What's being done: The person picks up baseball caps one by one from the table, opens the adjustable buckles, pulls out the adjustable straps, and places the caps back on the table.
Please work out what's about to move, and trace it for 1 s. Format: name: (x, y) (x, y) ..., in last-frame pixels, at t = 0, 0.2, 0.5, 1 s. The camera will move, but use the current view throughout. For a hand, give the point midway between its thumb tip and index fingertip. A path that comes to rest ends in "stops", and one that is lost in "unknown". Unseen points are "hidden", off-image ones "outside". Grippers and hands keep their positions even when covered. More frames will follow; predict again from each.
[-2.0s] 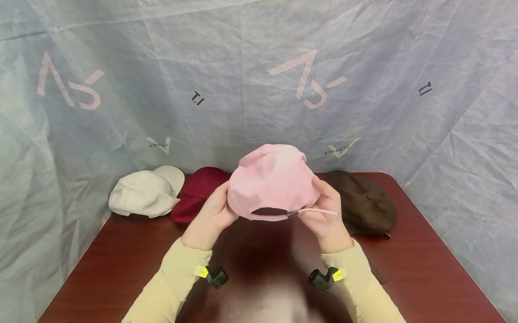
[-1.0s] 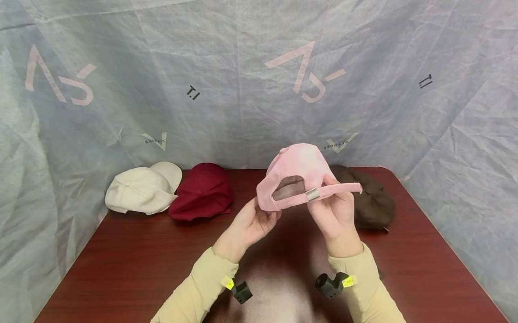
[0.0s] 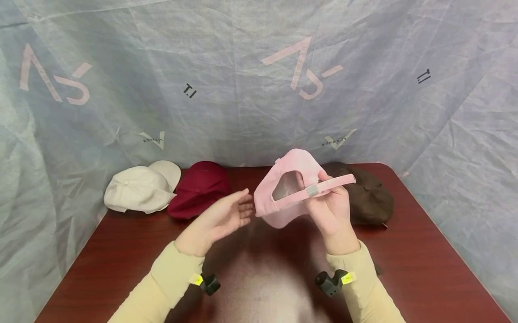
left hand: (250, 193) (245, 171) (274, 147) unknown

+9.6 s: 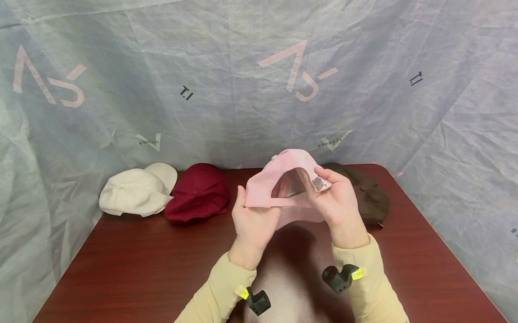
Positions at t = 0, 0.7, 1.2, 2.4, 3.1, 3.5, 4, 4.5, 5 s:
pink baseball cap: (286, 182) (289, 176) (290, 177) (286, 195) stops
left hand: (254, 174) (254, 166) (260, 167) (257, 194) (264, 195) (266, 195) (265, 201) (263, 206) (241, 209)
right hand: (310, 161) (326, 162) (325, 163) (312, 194) (310, 203) (318, 204) (319, 205) (322, 204) (318, 197)

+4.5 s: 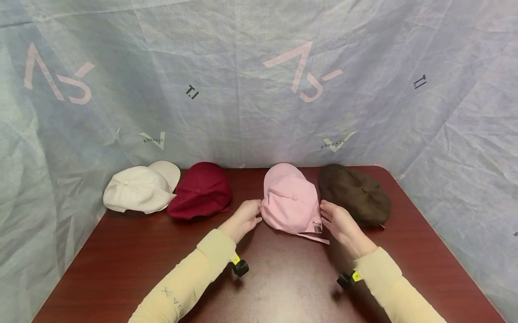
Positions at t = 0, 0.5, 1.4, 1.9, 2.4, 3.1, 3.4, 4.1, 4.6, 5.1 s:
maroon baseball cap: (202, 191) (202, 191) (202, 191) (202, 191) (202, 191) (202, 191) (201, 187) (201, 178) stops
left hand: (266, 206) (244, 207) (174, 223) (177, 218) (178, 211) (179, 212) (180, 205) (180, 191) stops
right hand: (325, 205) (321, 197) (267, 197) (243, 203) (238, 202) (236, 198) (236, 196) (229, 195) (230, 181) (231, 175)

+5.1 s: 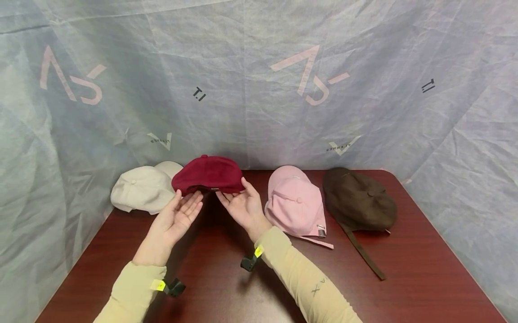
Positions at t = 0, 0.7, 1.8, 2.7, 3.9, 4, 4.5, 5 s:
maroon baseball cap: (208, 176) (212, 170) (226, 187) (270, 203) (275, 232) (276, 231) (278, 234) (277, 239)
left hand: (186, 191) (183, 176) (191, 172) (244, 203) (298, 171) (301, 176) (302, 183) (295, 181)
right hand: (236, 176) (237, 167) (245, 160) (291, 171) (291, 187) (290, 187) (290, 189) (289, 191)

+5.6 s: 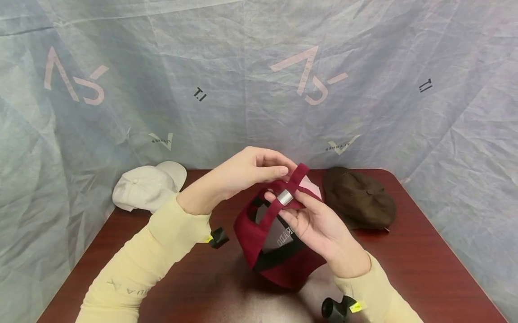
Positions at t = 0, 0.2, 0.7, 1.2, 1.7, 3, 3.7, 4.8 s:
maroon baseball cap: (277, 232) (278, 228) (278, 217) (276, 203) (269, 201) stops
left hand: (293, 170) (282, 160) (282, 198) (281, 209) (255, 174) (245, 175) (240, 176) (230, 182)
right hand: (289, 183) (289, 177) (287, 169) (285, 162) (281, 161) (278, 166) (280, 172) (286, 171)

